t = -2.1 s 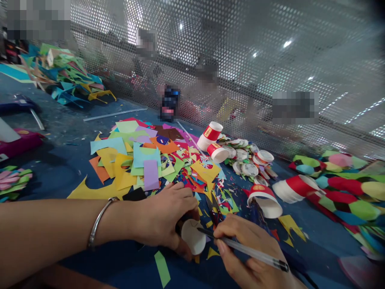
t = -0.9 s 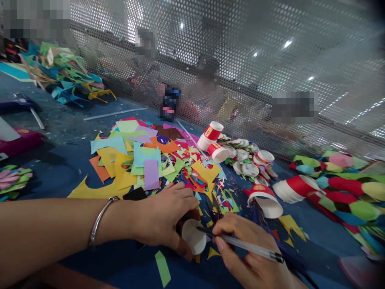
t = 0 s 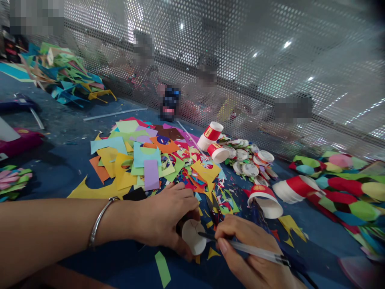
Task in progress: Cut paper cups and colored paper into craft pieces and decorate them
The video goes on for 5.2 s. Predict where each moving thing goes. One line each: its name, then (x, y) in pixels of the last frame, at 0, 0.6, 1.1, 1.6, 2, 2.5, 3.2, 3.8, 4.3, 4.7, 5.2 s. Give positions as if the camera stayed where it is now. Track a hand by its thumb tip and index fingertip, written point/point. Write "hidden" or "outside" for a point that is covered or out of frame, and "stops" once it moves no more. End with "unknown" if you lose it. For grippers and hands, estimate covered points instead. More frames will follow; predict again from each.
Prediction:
clear pen with black tip: (244, 248) (244, 249) (245, 248) (245, 249) (245, 248) (244, 247) (251, 261) (245, 252) (244, 251) stops

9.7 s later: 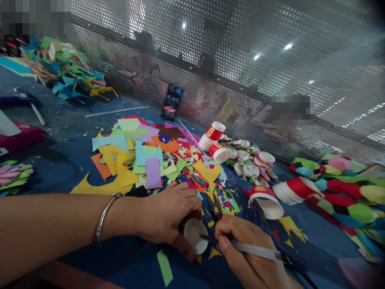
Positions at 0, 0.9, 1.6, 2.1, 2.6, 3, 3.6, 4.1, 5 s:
clear pen with black tip: (245, 247) (246, 249) (245, 250) (245, 248) (245, 251) (246, 251) (248, 250) (249, 251) (254, 252)

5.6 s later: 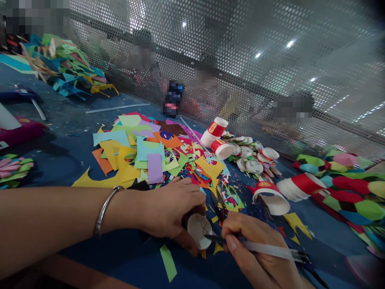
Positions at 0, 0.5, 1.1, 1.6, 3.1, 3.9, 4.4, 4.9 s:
clear pen with black tip: (257, 246) (258, 248) (257, 243) (255, 238) (253, 231) (246, 227) stops
left hand: (197, 258)/(201, 219) (198, 259)/(201, 220) (199, 262)/(200, 220) (199, 260)/(202, 220) (197, 260)/(202, 219) (194, 248)/(206, 218) stops
right hand: (231, 236)/(226, 245) (232, 236)/(230, 248) (230, 233)/(227, 246) (226, 228)/(224, 244) (226, 218)/(222, 233) (222, 215)/(217, 226) (220, 215)/(215, 226) (220, 214)/(215, 223)

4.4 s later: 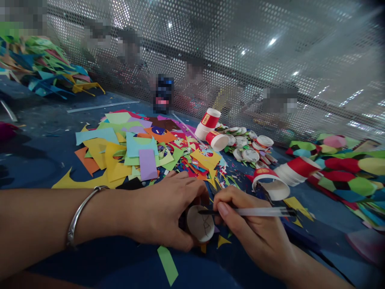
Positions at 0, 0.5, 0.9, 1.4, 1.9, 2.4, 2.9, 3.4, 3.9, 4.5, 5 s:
clear pen with black tip: (247, 212) (248, 211) (243, 211) (244, 210) (242, 213) (240, 212) (242, 213) (241, 212) (257, 213) (251, 210) (265, 216)
left hand: (197, 245)/(206, 210) (197, 245)/(206, 209) (198, 244)/(204, 210) (198, 245)/(205, 206) (199, 245)/(206, 207) (199, 245)/(204, 208) (199, 246)/(204, 208) (199, 246)/(203, 208) (203, 254)/(206, 208) (201, 247)/(209, 200) (193, 240)/(218, 199)
right hand: (221, 204)/(216, 217) (221, 203)/(216, 213) (217, 204)/(212, 213) (219, 203)/(213, 213) (219, 206)/(214, 216) (218, 204)/(214, 216) (219, 205)/(214, 216) (219, 204)/(214, 215) (235, 200)/(224, 209) (228, 200)/(220, 209) (238, 203)/(227, 213)

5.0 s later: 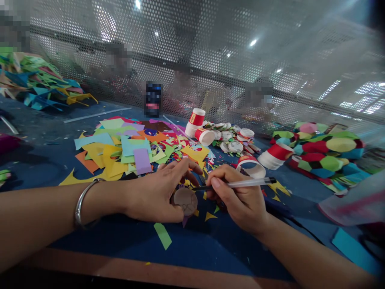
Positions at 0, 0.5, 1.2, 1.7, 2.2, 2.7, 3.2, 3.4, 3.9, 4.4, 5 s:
clear pen with black tip: (233, 185) (228, 185) (222, 185) (222, 185) (222, 185) (223, 187) (218, 188) (217, 188) (216, 187) (215, 189) (218, 188)
left hand: (181, 212)/(201, 179) (185, 216)/(197, 180) (187, 218)/(196, 179) (187, 218)/(195, 181) (187, 218)/(194, 183) (184, 218)/(195, 185) stops
right hand: (214, 179)/(207, 188) (209, 181)/(207, 193) (205, 182)/(203, 193) (205, 182)/(203, 192) (205, 182)/(203, 192) (206, 183)/(202, 193) (202, 184)/(200, 195) (201, 184)/(198, 194) (199, 184)/(196, 192) (200, 184)/(197, 194) (203, 183)/(200, 194)

